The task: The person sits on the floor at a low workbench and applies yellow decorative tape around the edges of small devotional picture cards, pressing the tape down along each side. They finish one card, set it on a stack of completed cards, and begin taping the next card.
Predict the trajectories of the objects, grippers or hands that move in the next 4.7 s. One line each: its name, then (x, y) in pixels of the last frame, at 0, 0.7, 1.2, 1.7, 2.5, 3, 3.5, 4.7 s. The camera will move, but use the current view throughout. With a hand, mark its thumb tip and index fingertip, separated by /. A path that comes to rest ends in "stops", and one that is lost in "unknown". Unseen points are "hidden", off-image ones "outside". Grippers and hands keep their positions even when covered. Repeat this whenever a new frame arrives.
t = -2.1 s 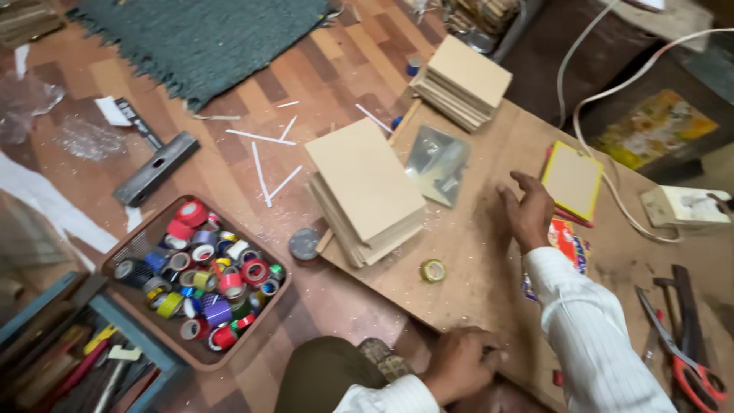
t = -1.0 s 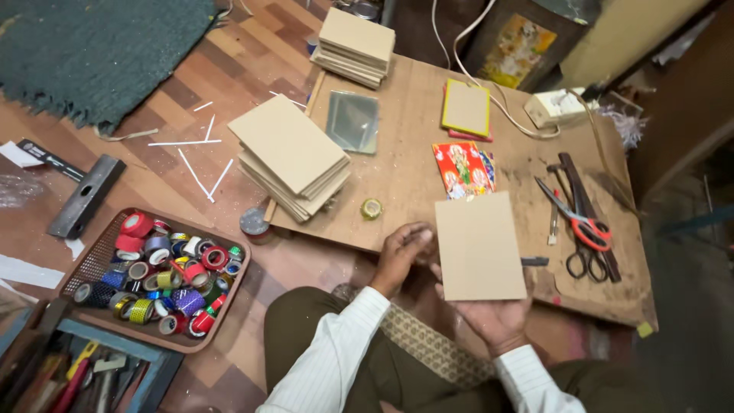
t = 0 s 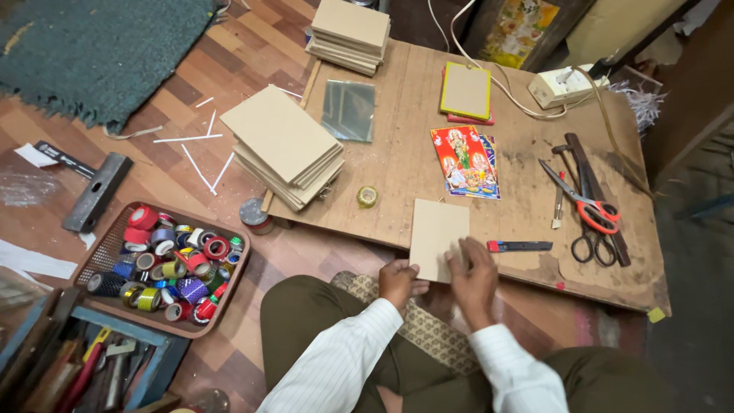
tan cardboard backing sheet: (439, 239) (439, 241) (439, 241) (439, 241) (418, 240) hidden hidden hidden
red devotional picture card: (462, 158) (456, 146) (478, 146) (501, 139) (445, 239) (441, 248) (442, 249) (424, 244)
left hand: (417, 266)/(420, 265) (397, 247)/(394, 243) (405, 247)/(401, 242) (404, 246)/(399, 242) (407, 256)/(397, 244) (419, 287)/(422, 252) (417, 285)/(420, 256) (401, 233)/(399, 231)
right hand: (450, 254)/(462, 240) (447, 177)/(457, 177) (474, 165)/(483, 167) (520, 151)/(532, 151) (420, 284)/(429, 265) (454, 291)/(461, 271) (454, 291)/(461, 273) (380, 131)/(390, 140)

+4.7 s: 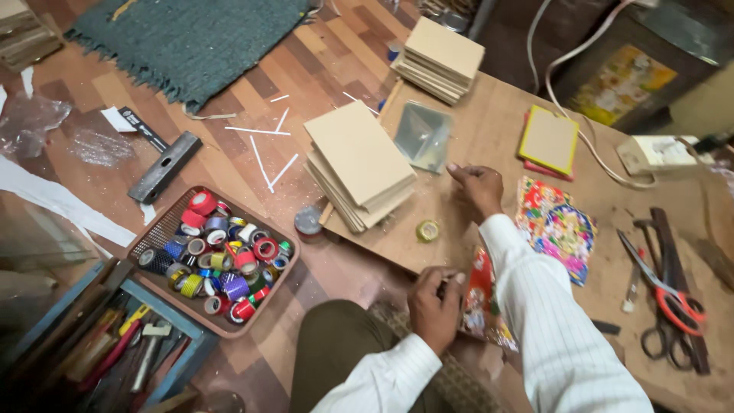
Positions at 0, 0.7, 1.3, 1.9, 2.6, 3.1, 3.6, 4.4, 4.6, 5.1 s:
red devotional picture card: (482, 296) (489, 292) (502, 305) (500, 302) (522, 285) (525, 292) (489, 296) (488, 299) (490, 298) (497, 286)
clear cover sheet: (423, 137) (458, 219) (490, 295) (484, 291) hidden hidden hidden hidden hidden hidden
left hand: (457, 278)/(455, 275) (453, 273)/(452, 269) (471, 354)/(470, 292) (477, 314)/(456, 281) (506, 284)/(496, 257) (506, 284)/(490, 258) (483, 280)/(470, 262) (446, 330)/(444, 316) (450, 324)/(447, 313) (463, 319)/(461, 304)
right hand: (449, 164)/(456, 175) (497, 152)/(495, 150) (526, 333)/(522, 325) (510, 329)/(516, 319) (508, 301)/(523, 279) (506, 292)/(535, 273) (499, 325)/(492, 316) (500, 348)/(510, 331) (498, 345)/(508, 329) (507, 330)/(515, 315)

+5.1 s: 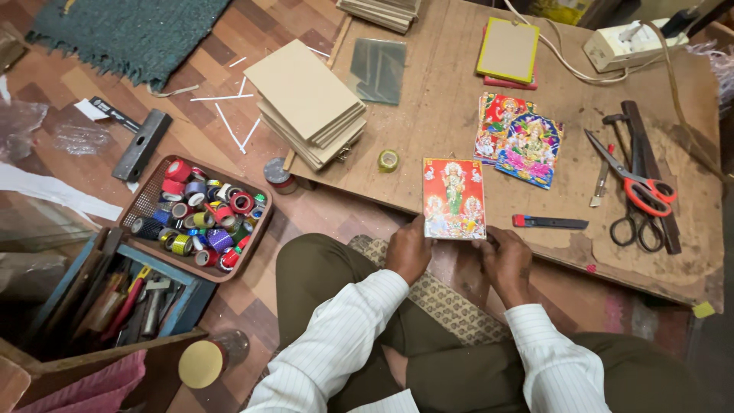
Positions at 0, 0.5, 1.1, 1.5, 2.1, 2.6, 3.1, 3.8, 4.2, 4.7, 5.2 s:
yellow patterned tape roll: (389, 161) (389, 161) (423, 205) (450, 239) (442, 260) (416, 253) (410, 242) stops
left hand: (432, 236)/(428, 223) (431, 241)/(420, 216) (397, 163)/(393, 150) (444, 241)/(443, 226) (452, 270)/(439, 256) (430, 255)/(412, 249) (427, 247)/(417, 238) stops
right hand: (478, 242)/(485, 228) (478, 244)/(487, 227) (496, 239)/(507, 226) (483, 255)/(472, 239) (463, 260)/(463, 256) (476, 252)/(477, 253) (484, 249)/(485, 250) (484, 246)/(485, 248) stops

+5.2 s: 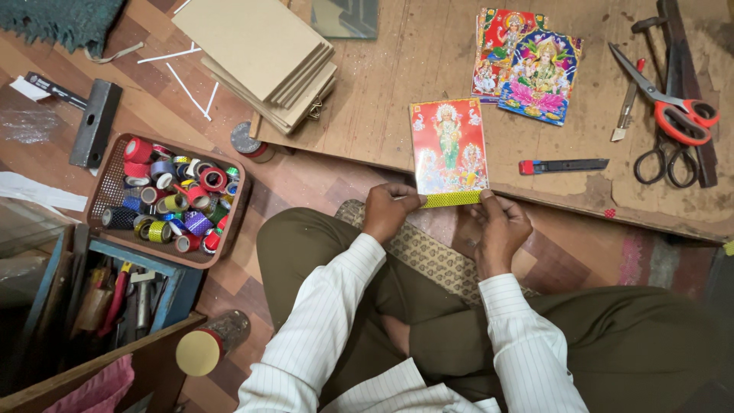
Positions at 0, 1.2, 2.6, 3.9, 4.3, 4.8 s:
left hand: (423, 199)/(417, 196) (424, 192)/(423, 194) (438, 194)/(433, 167) (433, 193)/(430, 171) (437, 196)/(433, 168) (440, 196)/(433, 163)
right hand: (488, 191)/(487, 197) (485, 185)/(499, 188) (467, 194)/(480, 172) (458, 200)/(474, 151) stops

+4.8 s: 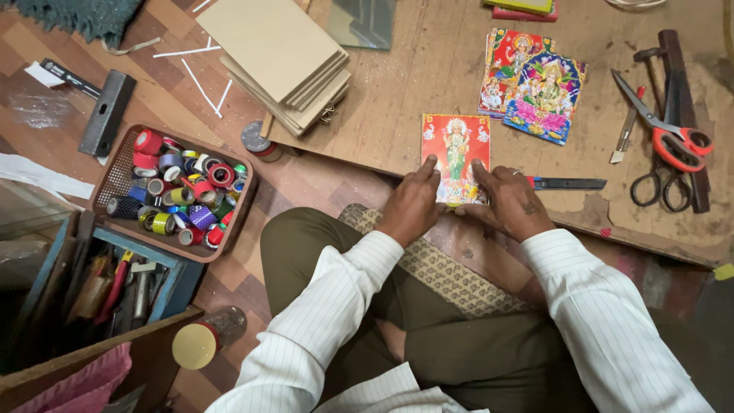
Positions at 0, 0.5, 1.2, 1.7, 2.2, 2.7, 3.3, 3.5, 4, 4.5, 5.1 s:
red devotional picture card: (456, 159) (455, 159) (455, 160) (455, 160) (456, 158) (496, 169) (479, 153) (493, 144) (527, 172) (501, 134) (488, 141)
yellow patterned tape roll: hidden hidden hidden hidden hidden (497, 228) (529, 229) (540, 229) (566, 229) (561, 197) (553, 151)
left hand: (442, 207)/(438, 174) (446, 209)/(438, 175) (446, 212)/(439, 176) (422, 210)/(431, 177) (425, 178)/(429, 176) (464, 170)/(474, 119) (475, 161)/(466, 136) (465, 145)/(439, 118) (453, 160)/(462, 158) (455, 116)/(446, 102) (470, 108)/(466, 108)
right hand: (463, 212)/(475, 164) (466, 211)/(476, 163) (472, 213)/(475, 165) (486, 215)/(472, 165) (458, 220)/(470, 199) (498, 194)/(504, 179) (499, 163)/(499, 142) (535, 152)/(544, 144) (578, 198)/(573, 192) (541, 147)/(548, 130) (529, 135)/(533, 131)

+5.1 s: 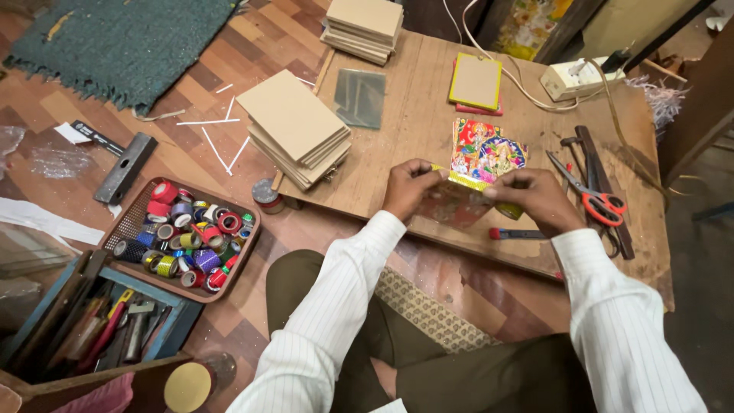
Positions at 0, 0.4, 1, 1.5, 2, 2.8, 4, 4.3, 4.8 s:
red devotional picture card: (459, 201) (462, 203) (453, 203) (467, 204) (468, 198) (465, 201) (434, 225) stops
yellow patterned tape roll: (509, 209) (506, 213) hidden hidden hidden hidden (450, 273) (450, 273) (434, 269)
left hand: (443, 175)/(441, 176) (440, 174)/(439, 179) (439, 167)/(441, 178) (461, 191)/(459, 181) (459, 184)/(441, 162) (436, 169)/(441, 159) (394, 225)/(399, 232) (435, 281)/(428, 270) (434, 284)/(429, 279)
right hand: (490, 196)/(493, 193) (493, 192)/(494, 193) (477, 198)/(472, 185) (480, 200)/(477, 185) (480, 193)/(480, 180) (498, 200)/(499, 193) (464, 248)/(455, 245) (461, 244)/(458, 243) (458, 251)/(451, 250)

